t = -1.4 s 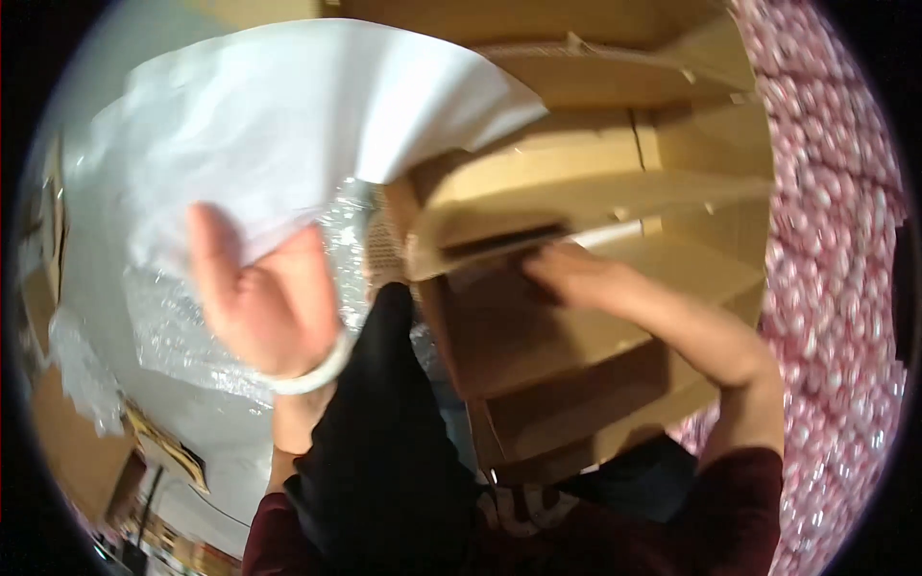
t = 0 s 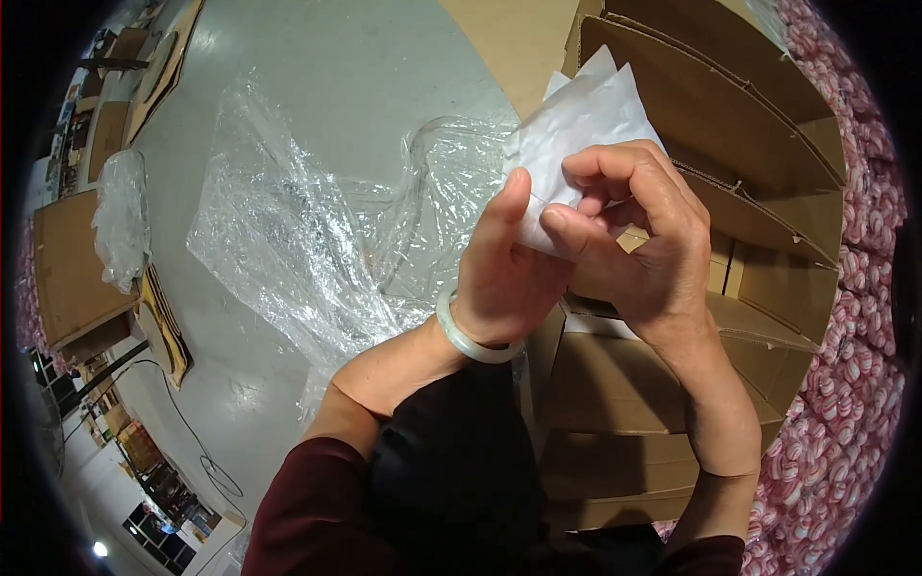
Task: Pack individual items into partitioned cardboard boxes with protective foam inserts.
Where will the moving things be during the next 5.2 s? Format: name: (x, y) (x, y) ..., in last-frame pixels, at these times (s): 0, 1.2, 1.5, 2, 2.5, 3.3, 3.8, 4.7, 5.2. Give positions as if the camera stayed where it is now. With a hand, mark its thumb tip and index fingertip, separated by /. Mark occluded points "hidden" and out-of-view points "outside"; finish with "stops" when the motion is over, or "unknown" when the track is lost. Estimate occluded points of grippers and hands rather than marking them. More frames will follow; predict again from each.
white liner sheet: (583, 130) (599, 222) (632, 234) (621, 227) (639, 238) (658, 248) (672, 241) (647, 246) (653, 249)
white liner sheet: (576, 137) (382, 127) (388, 150) (344, 197) (394, 167) (374, 239) (363, 310) (334, 170) (417, 185)
white liner sheet: (573, 140) (374, 124) (381, 147) (338, 193) (387, 164) (371, 229) (404, 192) (327, 167) (385, 133)
left hand: (505, 170)/(607, 188) (257, 177)/(285, 106) (207, 197)/(237, 126) (161, 233)/(147, 218) (191, 175)/(224, 136) (112, 262)/(114, 204) (139, 225)/(147, 186) (217, 209)/(234, 187) (261, 212)/(279, 190)
right hand: (553, 208)/(582, 177) (731, 254)/(730, 248) (721, 274)/(720, 274) (733, 265)/(741, 258) (676, 286)/(671, 268) (710, 278)/(718, 267) (632, 250)/(639, 241) (680, 276)/(689, 276) (691, 272)/(704, 272)

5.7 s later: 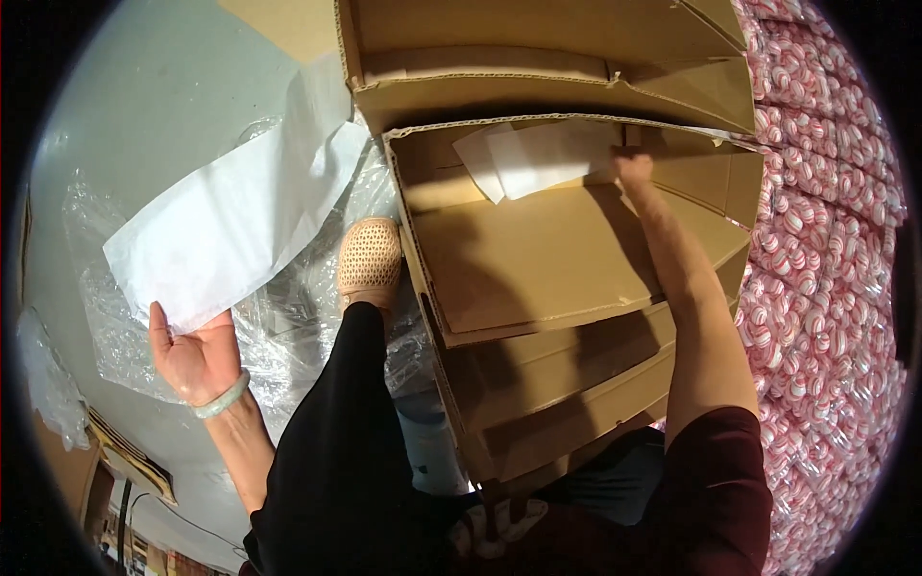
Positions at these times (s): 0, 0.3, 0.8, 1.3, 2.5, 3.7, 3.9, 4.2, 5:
white liner sheet: (536, 158) (507, 164) (522, 160) (504, 166) hidden (456, 161) stops
white liner sheet: (252, 216) (228, 235) hidden hidden (403, 173) (478, 252) (503, 233) (565, 288) (515, 224)
white liner sheet: (238, 223) (214, 242) hidden hidden (400, 167) (475, 256) (498, 236) (562, 286) (510, 225)
narrow open cardboard box: hidden hidden hidden hidden outside outside (251, 28) (190, 35) (118, 185)
narrow open cardboard box: (540, 50) (540, 50) (540, 50) (540, 50) (540, 50) (395, 44) (318, 71) (261, 62) (242, 260)
narrow open cardboard box: (562, 219) (562, 219) (562, 219) (562, 219) (562, 219) (562, 219) (562, 219) (562, 219) (459, 52)
narrow open cardboard box: (562, 363) (562, 363) (562, 363) (562, 363) (562, 363) (562, 363) (562, 363) (562, 363) (531, 196)
narrow open cardboard box: (576, 422) (576, 422) (576, 422) (576, 422) (576, 422) (576, 422) (576, 422) (576, 422) (553, 250)
right hand: (584, 164)/(587, 165) (572, 162)/(586, 159) (479, 214)/(478, 207) (440, 214)/(424, 211) (475, 283)/(563, 200) (510, 311)/(504, 294) (579, 270)/(578, 253) (597, 327)/(592, 317) (519, 239)/(525, 225)

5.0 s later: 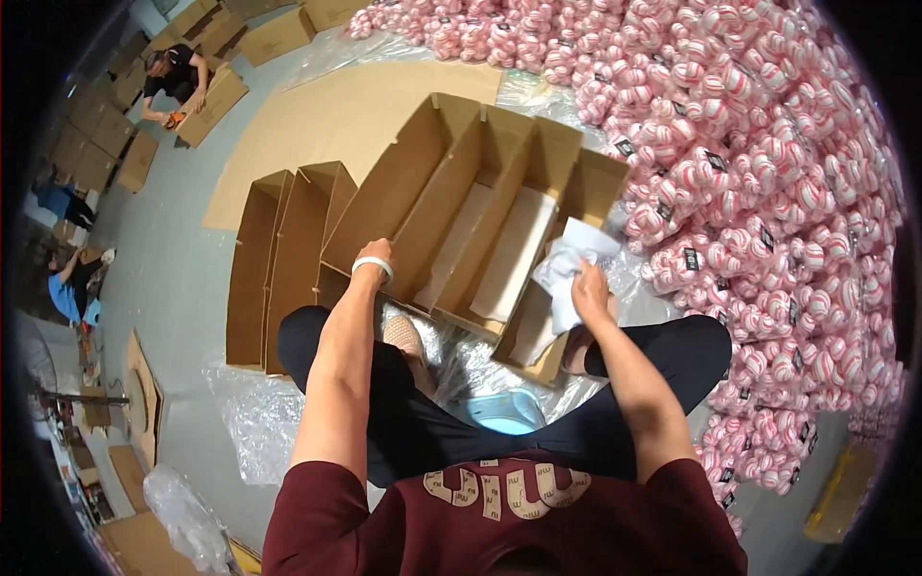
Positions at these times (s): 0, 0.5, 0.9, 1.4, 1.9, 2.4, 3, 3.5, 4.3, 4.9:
white liner sheet: (572, 266) (600, 184) (623, 171) (567, 115) (428, 188) (428, 172) (341, 215) (365, 244) (376, 269) (385, 225)
white liner sheet: (569, 269) (600, 188) (622, 175) (568, 118) (437, 187) (437, 170) (348, 214) (383, 245) (397, 271) (317, 283)
narrow open cardboard box: (256, 271) (256, 271) (256, 271) (256, 271) (294, 258) (351, 231) (284, 268) stops
narrow open cardboard box: (305, 252) (305, 252) (305, 252) (305, 252) (352, 245) (409, 201) (393, 259) stops
narrow open cardboard box: (401, 184) (403, 205) (435, 216) (424, 199) stops
narrow open cardboard box: (458, 213) (470, 207) (498, 205) (451, 179) stops
narrow open cardboard box: (516, 233) (531, 203) (559, 196) (505, 161) stops
narrow open cardboard box: (565, 266) (585, 239) (601, 170) stops
left hand: (391, 258)/(390, 254) (439, 249)/(443, 238) (490, 258)/(480, 243) (333, 191)/(298, 168) (323, 327)/(313, 325) (400, 264)/(396, 265) (365, 225)/(355, 216) (347, 271)/(349, 256) (345, 267)/(366, 251) (274, 315)/(290, 290)
right hand: (582, 274)/(581, 261) (613, 183)/(606, 172) (639, 166)/(634, 156) (593, 102)/(581, 99) (460, 165)/(446, 164) (447, 147)/(437, 148) (371, 202)/(360, 198) (394, 236)/(386, 231) (406, 219)/(413, 233) (434, 165)/(410, 183)

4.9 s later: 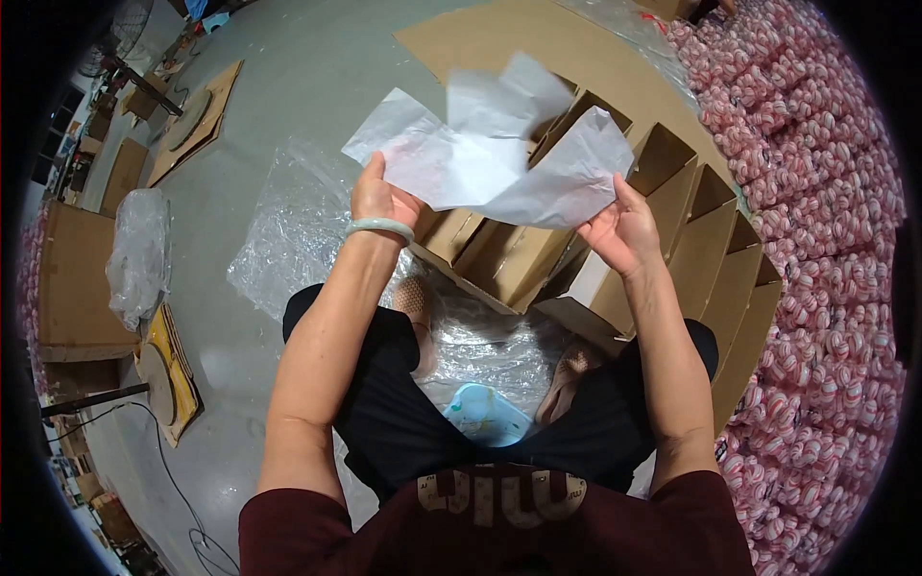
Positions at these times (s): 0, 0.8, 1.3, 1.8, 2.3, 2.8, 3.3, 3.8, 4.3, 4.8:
white liner sheet: (555, 180) (623, 140) (621, 144) (591, 226) (582, 257) (545, 244) stops
white liner sheet: (439, 158) (400, 149) (405, 147) (441, 160) (438, 169) (501, 184) (532, 172) (524, 149) (529, 202) (515, 218)
left hand: (380, 149)/(411, 141) (337, 130)/(360, 119) (353, 139)/(385, 122) (373, 164)/(413, 142) (370, 163)/(405, 148) (488, 171)/(509, 170) (520, 186)/(498, 164) (464, 155)/(439, 144) (429, 182)/(411, 167) (442, 194)/(429, 170)
right hand: (623, 172)/(590, 164) (682, 116)/(684, 109) (617, 167)/(620, 166) (549, 274)/(549, 274) (542, 339)/(532, 315) (551, 162)/(526, 93) (600, 124)/(603, 121) (560, 151)/(563, 148) (489, 274)/(486, 267) (498, 271)/(500, 264)

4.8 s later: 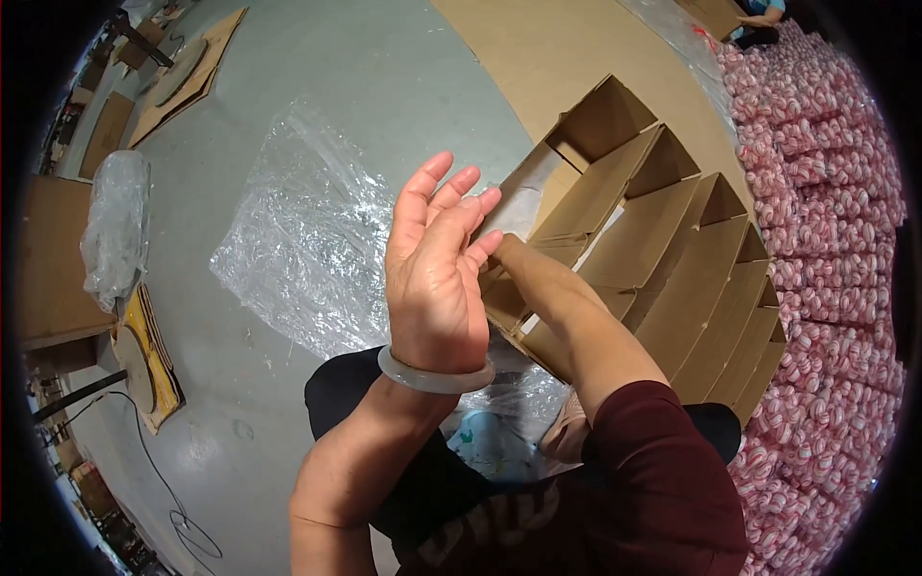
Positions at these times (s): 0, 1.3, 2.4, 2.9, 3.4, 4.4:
white liner sheet: (516, 204) (514, 220) (516, 161) stops
left hand: (462, 197)/(444, 159) (405, 272)/(409, 200) (618, 224)/(633, 204) (641, 265)/(639, 250) (502, 281)/(528, 279) (387, 323)/(403, 324)
right hand: (488, 253)/(491, 245) (574, 151)/(573, 145) (678, 226)/(676, 221) (714, 403)/(727, 388) (573, 487)/(589, 470) (474, 466)/(488, 452)

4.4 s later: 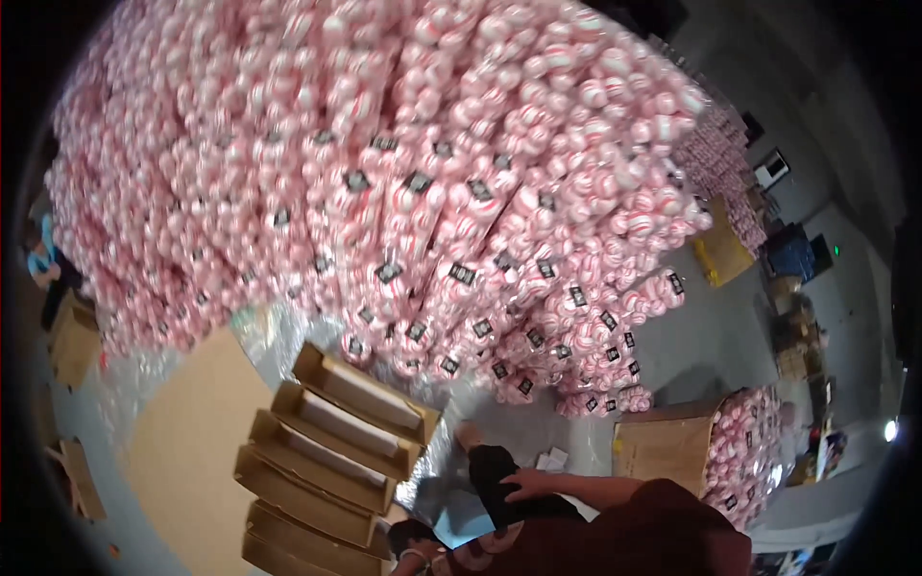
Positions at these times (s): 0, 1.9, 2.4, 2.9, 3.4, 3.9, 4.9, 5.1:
clear pack of red-and-white balls: hidden (653, 140) (649, 127) (383, 403) outside outside (390, 569) (372, 565)
clear pack of red-and-white balls: hidden hidden hidden (467, 136) (296, 476) (322, 567) (339, 558) (339, 558)
left hand: (441, 547)/(438, 536) (656, 191)/(646, 163) (669, 198)/(650, 146) (399, 375)/(322, 365) (394, 542)/outside (426, 520)/(390, 540) (442, 549)/(417, 564) (435, 543)/(403, 554)

